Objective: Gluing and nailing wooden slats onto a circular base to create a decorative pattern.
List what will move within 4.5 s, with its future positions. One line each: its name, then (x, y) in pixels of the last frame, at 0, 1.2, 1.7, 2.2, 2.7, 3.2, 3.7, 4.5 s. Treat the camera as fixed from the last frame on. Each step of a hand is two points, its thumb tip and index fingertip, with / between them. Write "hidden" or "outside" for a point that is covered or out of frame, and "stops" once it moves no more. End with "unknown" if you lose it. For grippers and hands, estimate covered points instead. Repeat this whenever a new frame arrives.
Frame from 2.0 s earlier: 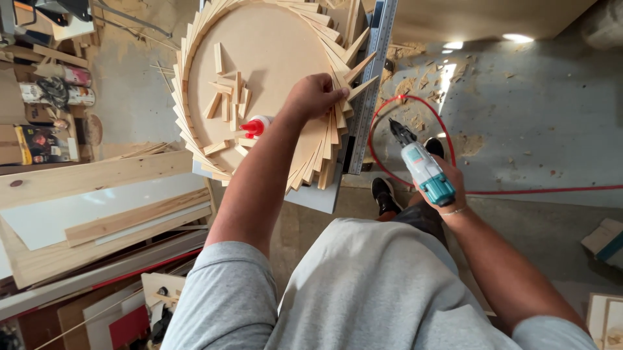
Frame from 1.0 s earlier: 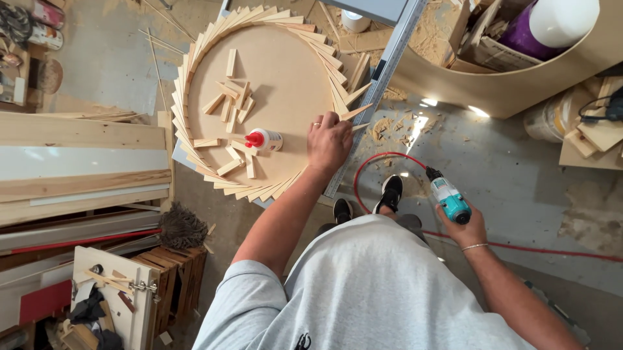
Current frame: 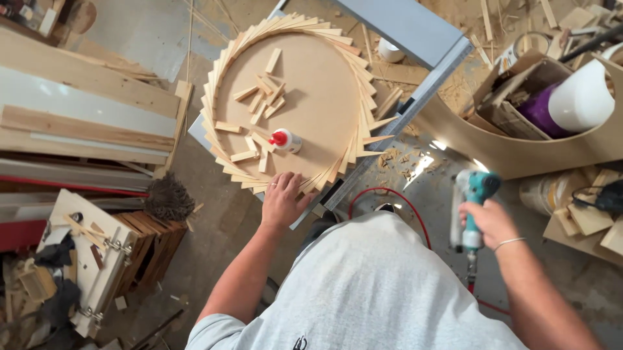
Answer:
teal and silver nail gun: (474, 199) (391, 15) (376, 15) stops
small tapered wooden slat: hidden hidden hidden hidden hidden (339, 176) (368, 171) (340, 171)
round wooden base with slatted rim: (289, 103) (282, 121) stops
red air hose: (394, 192) (441, 112) (441, 109) (441, 106) (481, 95) stops
left hand: (313, 194)/(300, 177) (319, 193)/(305, 187) (335, 182)/(319, 178) (313, 179)/(302, 181) (275, 160)/(275, 156) (334, 185)/(334, 170) (349, 175)/(348, 174) (337, 174)/(336, 164)
right hand: (461, 209)/(461, 211) (398, 42)/(396, 5) (385, 37)/(380, 2) (386, 46)/(393, 8) (402, 97)/(411, 80) (347, 180)/(345, 164) (375, 172)/(374, 159) (346, 173)/(344, 164)

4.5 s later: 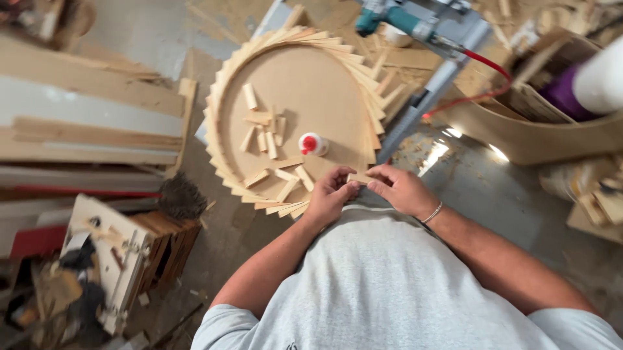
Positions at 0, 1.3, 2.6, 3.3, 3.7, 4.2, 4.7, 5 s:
white glue bottle with red cap: (312, 145) (608, 178) (435, 150) (426, 153) (426, 153) (433, 158) (475, 164) (436, 153)
small tapered wooden slat: (361, 180) (320, 168) hidden (362, 139) stops
left hand: (358, 183)/(356, 172) (320, 172)/(318, 166) (367, 141)/(365, 126) (368, 145)/(366, 129) stops
right hand: (368, 183)/(365, 172) outside (438, 153)/(451, 147) (430, 156)/(443, 152) (429, 156)/(443, 152) (431, 161)/(448, 156) (463, 163)/(498, 160) (433, 156)/(447, 147)

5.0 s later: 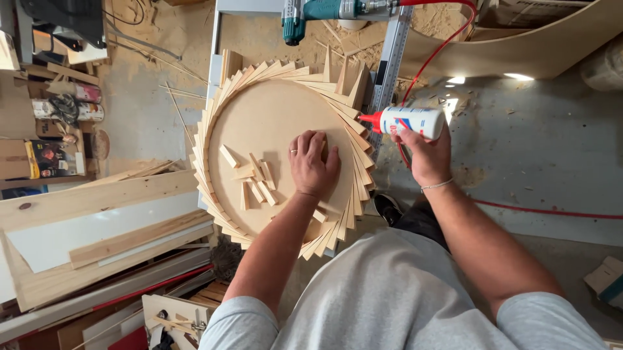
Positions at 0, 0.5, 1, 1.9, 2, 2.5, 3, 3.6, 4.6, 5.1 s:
white glue bottle with red cap: (409, 122) (405, 128) (406, 127) (406, 110) (406, 110) (405, 116) (407, 111) (408, 106) (411, 109) (425, 120)
right hand: (402, 129)/(415, 111) (400, 135)/(416, 118) (402, 135)/(419, 118) (406, 114)/(412, 102) (403, 116)/(410, 99) (402, 123)/(417, 108) (408, 116)/(414, 103) (410, 109)/(412, 98) (410, 115)/(417, 103) (434, 119)/(433, 113)

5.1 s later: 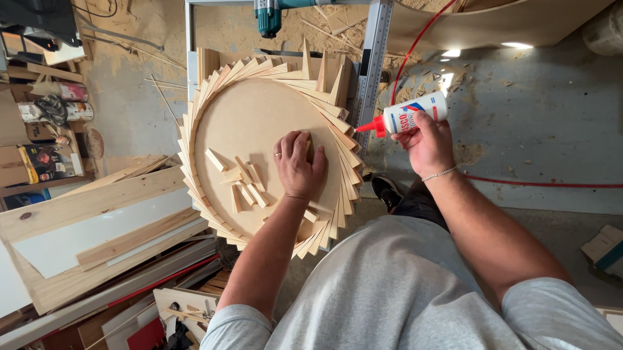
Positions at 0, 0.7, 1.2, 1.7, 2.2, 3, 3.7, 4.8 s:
white glue bottle with red cap: (411, 115) (398, 115) (397, 117) (403, 120) (399, 121) (381, 135) (395, 122) (400, 95)
right hand: (419, 114)/(419, 107) (404, 116)/(406, 104) (398, 122)/(404, 106) (404, 124)/(411, 108) (396, 127)/(406, 110) (370, 143)/(389, 122) (392, 129)/(408, 115) (422, 82)/(400, 90)

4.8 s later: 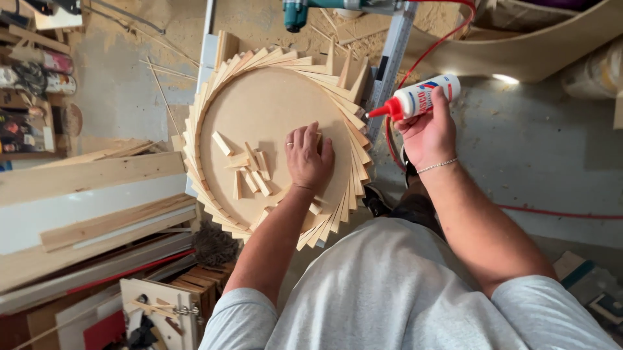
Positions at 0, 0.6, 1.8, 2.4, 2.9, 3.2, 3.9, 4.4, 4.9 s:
white glue bottle with red cap: (422, 97) (291, 122) (285, 131) stops
small tapered wooden slat: (319, 140) hidden (357, 170) (385, 110) (376, 99) (371, 100) stops
left hand: (329, 141)/(317, 125) (305, 168)/(298, 154) (355, 183)/(340, 179) (379, 131)/(371, 126) (343, 120)/(333, 121) (347, 112)/(339, 117) (354, 101)/(343, 115) (359, 103)/(345, 119) (360, 106)/(346, 121)
right hand: (442, 88)/(418, 94) (281, 146)/(298, 121) (369, 161)/(364, 157) (392, 111)/(385, 110) (377, 94)/(376, 95) (371, 95)/(372, 95) (371, 93)/(373, 92) (371, 92)/(376, 96) (369, 98)/(374, 102)

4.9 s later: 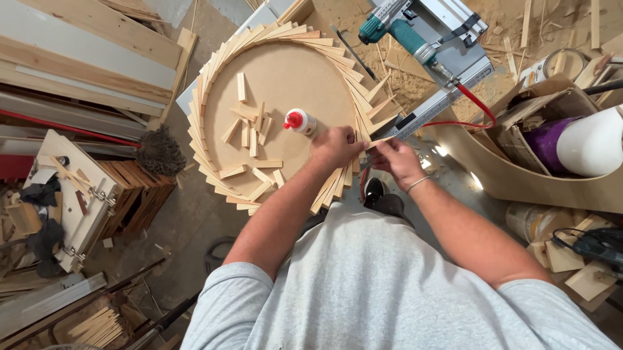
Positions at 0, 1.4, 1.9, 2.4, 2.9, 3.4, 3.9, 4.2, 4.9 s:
teal and silver nail gun: (392, 20) (417, 1) (488, 184) (425, 208) (391, 209) (388, 214) (383, 215) (383, 211) (388, 210)
red air hose: (492, 122) (447, 125) (424, 154) (425, 163) (456, 167) (449, 162) (456, 156) stops
right hand: (378, 141)/(379, 146) (410, 32)/(440, 1) (459, 185)/(455, 199) (405, 208)/(394, 221) (381, 207)/(390, 203) (379, 213)/(386, 210) (377, 212)/(384, 204) (379, 209)/(384, 201) (379, 206)/(386, 194)

